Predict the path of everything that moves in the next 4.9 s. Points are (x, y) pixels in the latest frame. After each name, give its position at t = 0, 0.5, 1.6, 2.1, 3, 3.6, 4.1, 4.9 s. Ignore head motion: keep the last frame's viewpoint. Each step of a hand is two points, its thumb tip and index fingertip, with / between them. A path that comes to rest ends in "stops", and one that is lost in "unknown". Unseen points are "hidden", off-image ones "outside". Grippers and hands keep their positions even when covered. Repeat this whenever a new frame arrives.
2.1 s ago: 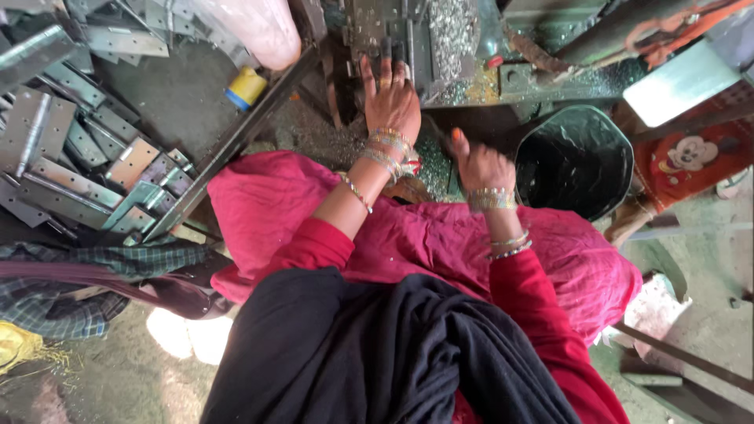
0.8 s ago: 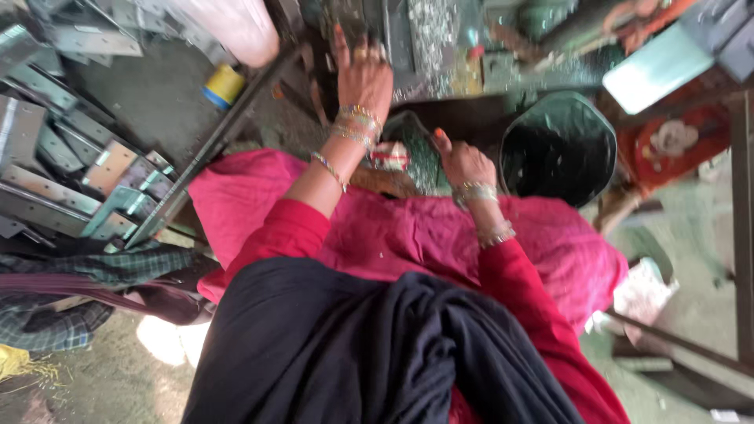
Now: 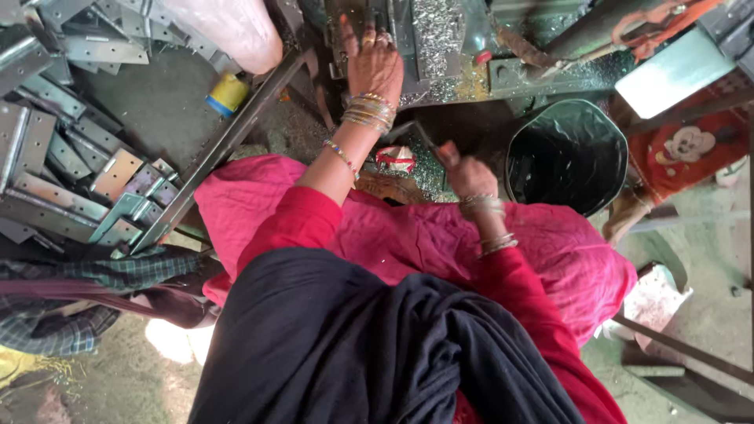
steel hinge: (379, 21) (376, 16) (379, 11) (378, 7) (369, 2) (402, 21) (390, 58) (383, 35)
left hand: (391, 49)/(386, 45) (386, 45)/(385, 49) (388, 27)/(380, 30) (381, 30)/(374, 30) (377, 35)/(375, 23) (415, 68)/(417, 53) (399, 102)/(395, 73) (395, 84)/(389, 79)
right hand: (444, 141)/(462, 167) (438, 155)/(458, 170) (444, 143)/(459, 165) (441, 141)/(457, 164) (444, 158)/(458, 184) (442, 115)/(463, 139) (441, 116)/(463, 142) (449, 160)/(455, 184)

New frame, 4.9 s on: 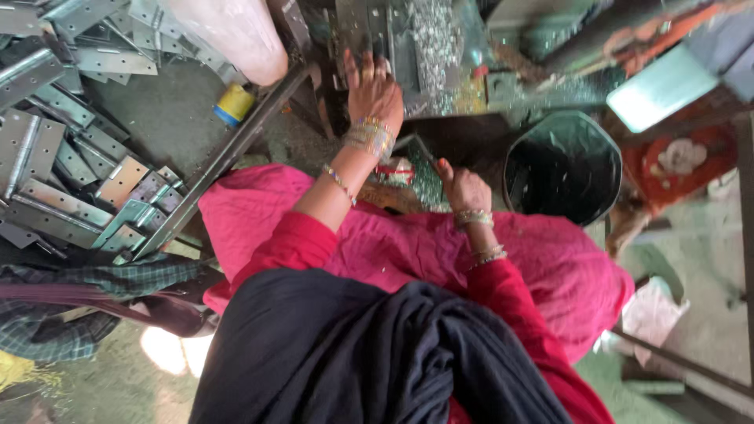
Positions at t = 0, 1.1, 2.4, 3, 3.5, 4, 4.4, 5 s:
steel hinge: (25, 154) (25, 154) (376, 40) (382, 62) (384, 58) (387, 48) (383, 40) (379, 34)
right hand: (447, 163)/(453, 188) (450, 163)/(461, 182) (437, 170)/(458, 170) (443, 130)/(464, 153) (457, 154)/(472, 168) (455, 146)/(475, 168) (448, 162)/(462, 184) (448, 150)/(463, 172)

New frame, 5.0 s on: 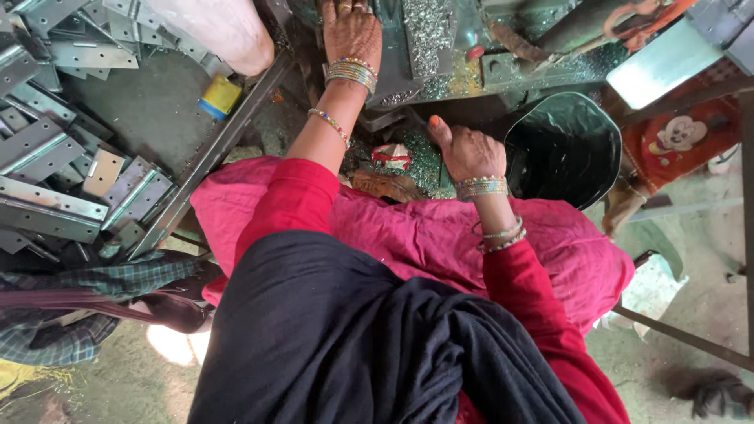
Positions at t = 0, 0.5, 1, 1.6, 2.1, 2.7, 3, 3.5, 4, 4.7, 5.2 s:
bent metal press lever: (424, 127) (427, 118) (439, 133) (431, 122) (421, 120) (425, 131) (432, 131) (430, 134) (429, 135) (439, 121) (437, 125)
steel hinge: (359, 6) outside (379, 23) (371, 35) (369, 37) (370, 30) (371, 26) (369, 9) hidden hidden hidden
left hand: (368, 18)/(365, 15) (366, 18)/outside (395, 60)/(396, 41) (386, 70)/(379, 50) (387, 85)/(377, 82) (380, 80)/(375, 75) (388, 59)/(378, 54) (384, 34)/(378, 17) unknown
right hand: (441, 130)/(458, 153) (438, 116)/(454, 135) (461, 81)/(461, 99) (442, 100)/(460, 120) (425, 105)/(453, 132) (442, 138)/(457, 159) (443, 132)/(463, 152) (443, 128)/(464, 150) (442, 135)/(462, 148) (461, 123)/(481, 143) (459, 132)/(477, 148)

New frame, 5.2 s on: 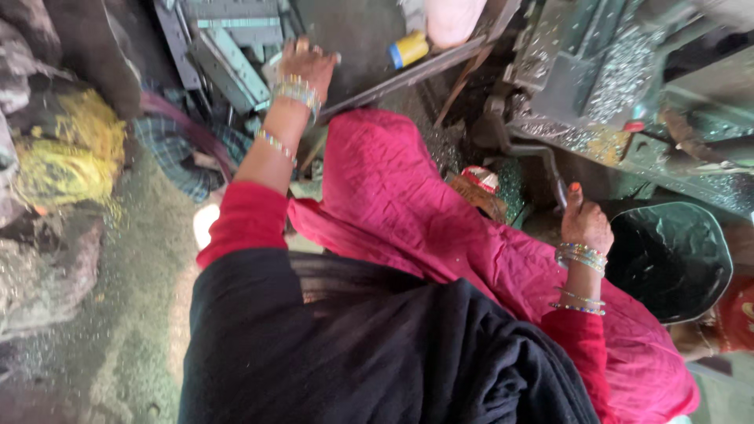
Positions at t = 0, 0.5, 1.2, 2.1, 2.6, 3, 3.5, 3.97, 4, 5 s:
steel hinge: (231, 68) (231, 68) (231, 68) (334, 62) (593, 37) (587, 48) (579, 64) (587, 51) (586, 54) (582, 49)
left hand: (317, 83)/(330, 60) (320, 54)/(326, 31) (288, 52)/(293, 23) (332, 59)/(335, 42) (552, 80)/(565, 60) (555, 105)/(546, 98) (547, 109)/(547, 94) (544, 106)/(539, 100) (547, 104)/(541, 98) (555, 82)/(556, 72)
right hand: (575, 187)/(578, 212) (571, 183)/(571, 202) (564, 189)/(566, 205) (566, 188)/(568, 205) (556, 189)/(564, 205) (582, 151)/(583, 184) (558, 184)/(558, 208) (555, 186)/(554, 213) (559, 182)/(558, 210) (567, 181)/(564, 206)

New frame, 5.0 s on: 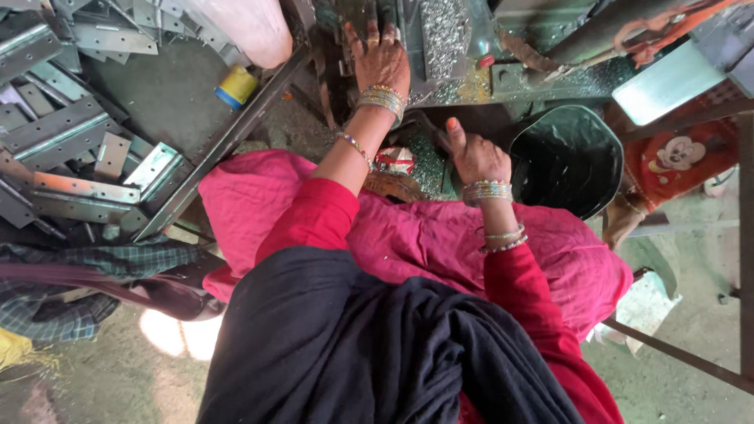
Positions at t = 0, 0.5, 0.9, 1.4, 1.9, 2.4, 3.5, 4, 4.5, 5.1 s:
steel hinge: (386, 21) outside (386, 16) (406, 1) (384, 34) (383, 29) (387, 17) outside outside hidden
left hand: (396, 51)/(395, 40) (385, 27)/(381, 13) (385, 68)/(388, 53) (432, 41)/(433, 22) (395, 88)/(395, 74) (400, 77)/(396, 61) (399, 48)/(395, 37) (393, 19)/(387, 12) (382, 12)/outside (224, 136)/(203, 120)
right hand: (453, 136)/(465, 157) (449, 146)/(465, 163) (465, 106)/(475, 122) (474, 93)/(471, 124) (467, 94)/(479, 123) (454, 144)/(464, 167) (454, 132)/(468, 149) (454, 136)/(471, 147) (450, 135)/(466, 152) (450, 144)/(472, 154)

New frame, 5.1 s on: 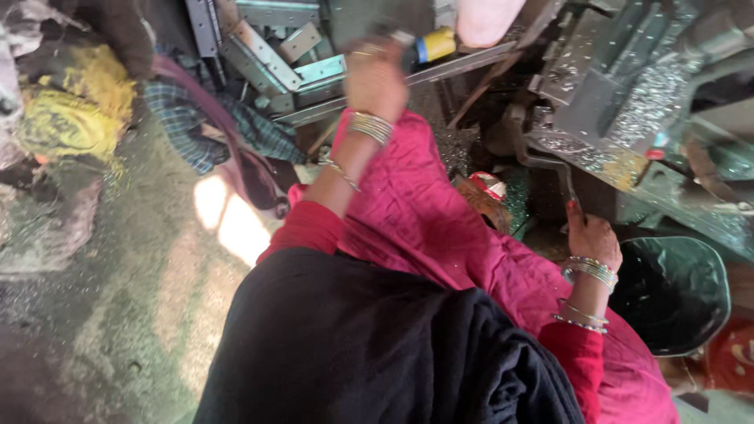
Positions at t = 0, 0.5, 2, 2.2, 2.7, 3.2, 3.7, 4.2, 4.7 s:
bent metal press lever: (567, 184) (576, 185) (574, 193) (573, 185) (583, 187) (563, 198) (566, 181) (562, 186) (560, 192)
steel hinge: (277, 9) hidden (595, 75) (594, 79) (596, 86) (604, 86) (599, 68) stops
left hand: (400, 73)/(396, 49) (354, 41)/(345, 6) (582, 118)/(583, 102) (578, 119)/(585, 101) (577, 126)/(582, 110) (578, 125)/(581, 110) (591, 111)/(585, 98) (587, 108)/(579, 97) (584, 109)/(573, 107)
right hand: (573, 203)/(581, 224) (574, 204)/(583, 224) (595, 193)/(592, 219) (592, 193)/(581, 220) (610, 183)/(597, 214) (573, 209)/(567, 234) (580, 198)/(576, 224) (577, 203)/(572, 226) (578, 205)/(572, 234)

